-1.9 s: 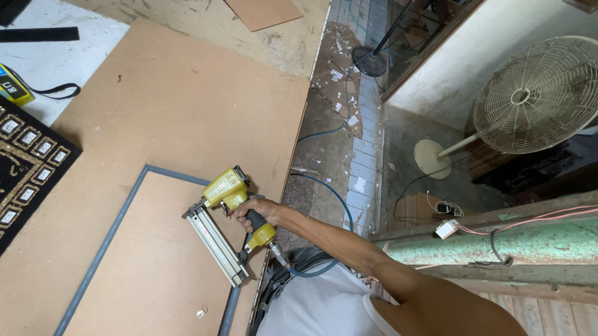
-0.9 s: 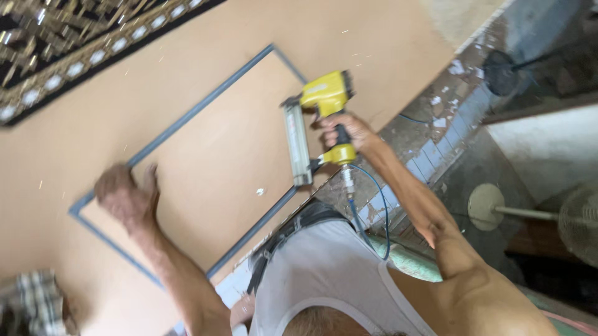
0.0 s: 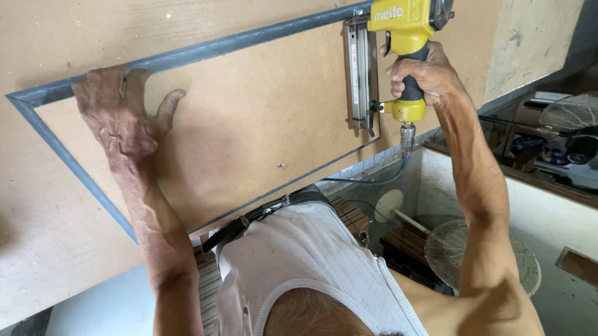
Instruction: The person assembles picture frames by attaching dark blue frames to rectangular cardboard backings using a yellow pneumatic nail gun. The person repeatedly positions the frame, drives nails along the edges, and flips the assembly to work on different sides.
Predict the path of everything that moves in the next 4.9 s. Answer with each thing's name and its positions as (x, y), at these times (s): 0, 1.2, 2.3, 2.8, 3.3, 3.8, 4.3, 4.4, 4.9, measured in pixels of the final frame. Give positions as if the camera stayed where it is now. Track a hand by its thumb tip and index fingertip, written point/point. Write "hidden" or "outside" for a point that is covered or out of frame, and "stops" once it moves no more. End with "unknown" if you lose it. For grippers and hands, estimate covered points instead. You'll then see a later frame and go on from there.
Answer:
yellow pneumatic nail gun: (397, 49) (318, 58) (212, 73) (335, 93) (414, 106) (492, 98) (483, 106) stops
dark blue picture frame with cardboard backing: (224, 126) (220, 121) (223, 114) (217, 83) stops
blue air hose: (385, 180) (385, 180) (385, 180) (321, 142) (329, 148) (327, 141) stops
left hand: (176, 103)/(143, 82) (189, 89)/(151, 72) (148, 99)/(94, 75) (323, 185)/(320, 169) (363, 169)/(360, 171) (367, 158)/(366, 155) (370, 165)/(372, 163) (370, 167)/(373, 170) (364, 164)/(365, 155)
right hand: (392, 75)/(385, 52) (318, 93)/(311, 70) (229, 112)/(214, 84) unknown

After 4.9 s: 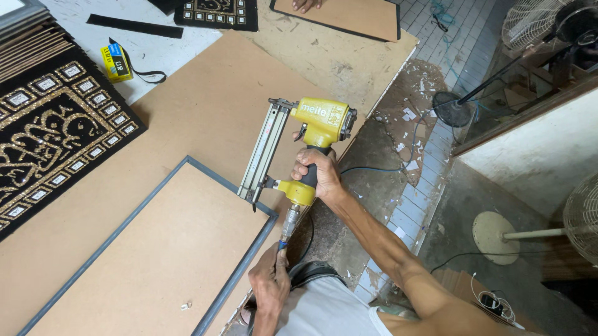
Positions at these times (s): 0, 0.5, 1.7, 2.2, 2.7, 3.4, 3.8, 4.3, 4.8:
yellow pneumatic nail gun: (305, 140) (310, 140) (314, 141) (324, 133) (330, 133) (326, 137) (296, 137) (290, 152) (246, 140)
blue air hose: (279, 251) (279, 251) (283, 262) (279, 254) (276, 250) (280, 258) (289, 252) (301, 242) (301, 242)
left hand: (280, 250)/(278, 242) (284, 249)/(283, 244) (277, 260)/(287, 270) (277, 255)/(287, 256) (278, 253)/(276, 244) (280, 258)/(289, 263) (297, 239)/(303, 235) (274, 259)/(276, 254) outside
right hand: (304, 160)/(297, 137) (310, 162)/(302, 137) (312, 169)/(300, 140) (317, 162)/(307, 130) (320, 161)/(313, 130) (321, 169)/(309, 135) (296, 153)/(285, 139) (290, 157)/(283, 153) (262, 147)/(242, 146)

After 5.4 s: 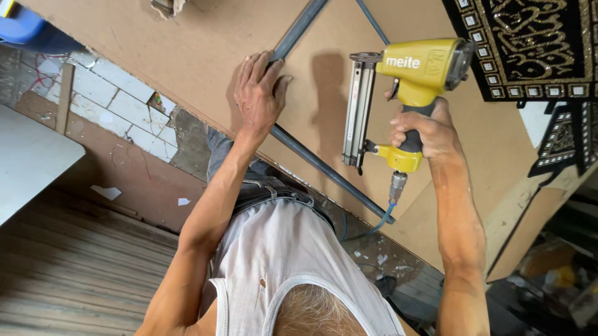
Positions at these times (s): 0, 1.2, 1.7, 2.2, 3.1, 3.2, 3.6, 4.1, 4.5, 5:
yellow pneumatic nail gun: (406, 93) (394, 55) (356, 110) (353, 120) (332, 176) (334, 178) (342, 202) (357, 227) (355, 229) (389, 258)
dark blue picture frame with cardboard backing: (346, 103) (371, 104) (357, 83) (356, 76) (366, 133) (366, 133) (363, 146) (322, 150) (318, 151) (310, 145)
left hand: (287, 81)/(277, 63) (301, 100)/(291, 84) (291, 113)/(283, 100) (291, 109)/(285, 98) (267, 129)/(285, 116) (268, 131)/(286, 118) (271, 135)/(285, 123) (315, 173)/(331, 165) (310, 174)/(326, 164) (342, 196)/(358, 189)
right hand: (398, 121)/(391, 98) (386, 85)/(381, 67) (352, 144)/(347, 118) (347, 152)/(345, 126) (319, 201)/(322, 177) (318, 202)/(324, 177) (328, 225)/(333, 204) (341, 245)/(345, 228) (335, 245)/(341, 229) (375, 271)/(379, 255)

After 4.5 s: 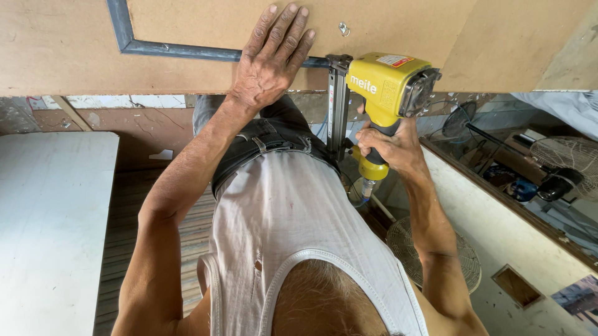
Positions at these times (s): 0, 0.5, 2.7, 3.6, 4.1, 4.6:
yellow pneumatic nail gun: (379, 103) (442, 113) hidden hidden (437, 15) (449, 12)
dark blue picture frame with cardboard backing: (285, 19) (309, 18) (577, 69) stops
blue air hose: (357, 203) (357, 203) (404, 88) (402, 93) (388, 93) (377, 103)
left hand: (294, 59)/(307, 32) (353, 61)/(372, 39) unknown
right hand: (360, 134)/(363, 111) (425, 136)/(427, 114) (433, 90)/(436, 85) (436, 97)/(434, 92) (426, 95)/(418, 92) (423, 93)/(416, 92)

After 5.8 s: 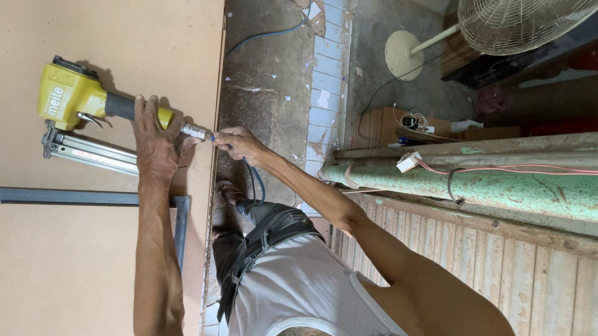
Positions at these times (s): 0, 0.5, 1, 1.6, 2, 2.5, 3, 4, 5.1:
blue air hose: (245, 161) (249, 162) (262, 173) (265, 174) (263, 174) (264, 175) (264, 173) (260, 168) (265, 171)
left hand: (199, 140)/(183, 118) (199, 137)/(183, 113) (201, 137)/(184, 110) (203, 137)/(183, 110) (202, 137)/(182, 111) (201, 137)/(182, 110) (201, 135)/(182, 108) (199, 130)/(180, 102) (200, 132)/(180, 103)
right hand: (212, 135)/(211, 143) (212, 132)/(210, 139) (210, 134)/(210, 139) (210, 134)/(210, 139) (209, 134)/(210, 139) (208, 135)/(208, 138) (208, 131)/(208, 136) (207, 127)/(206, 130) (205, 127)/(204, 131)

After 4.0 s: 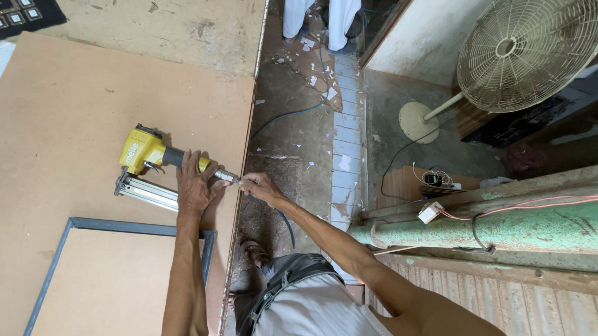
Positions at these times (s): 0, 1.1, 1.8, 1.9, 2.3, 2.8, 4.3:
yellow pneumatic nail gun: (154, 163) (158, 163) (161, 165) (161, 164) (155, 167) (150, 171) outside
dark blue picture frame with cardboard backing: (117, 291) (117, 291) (117, 291) (117, 291) (117, 291) (117, 291) outside
blue air hose: (279, 212) (283, 215) (282, 215) (282, 216) (277, 211) (278, 212) (250, 195)
left hand: (230, 183)/(218, 162) (231, 185)/(218, 163) (228, 186)/(217, 166) (228, 186)/(217, 164) (230, 182)/(218, 161) (231, 176)/(212, 152) (180, 312)/(155, 308)
right hand: (237, 181)/(236, 184) (236, 181)/(235, 185) (236, 183)/(235, 187) (236, 183)/(236, 187) (235, 179)/(235, 184) (233, 177)/(233, 181) (207, 237)/(195, 207)

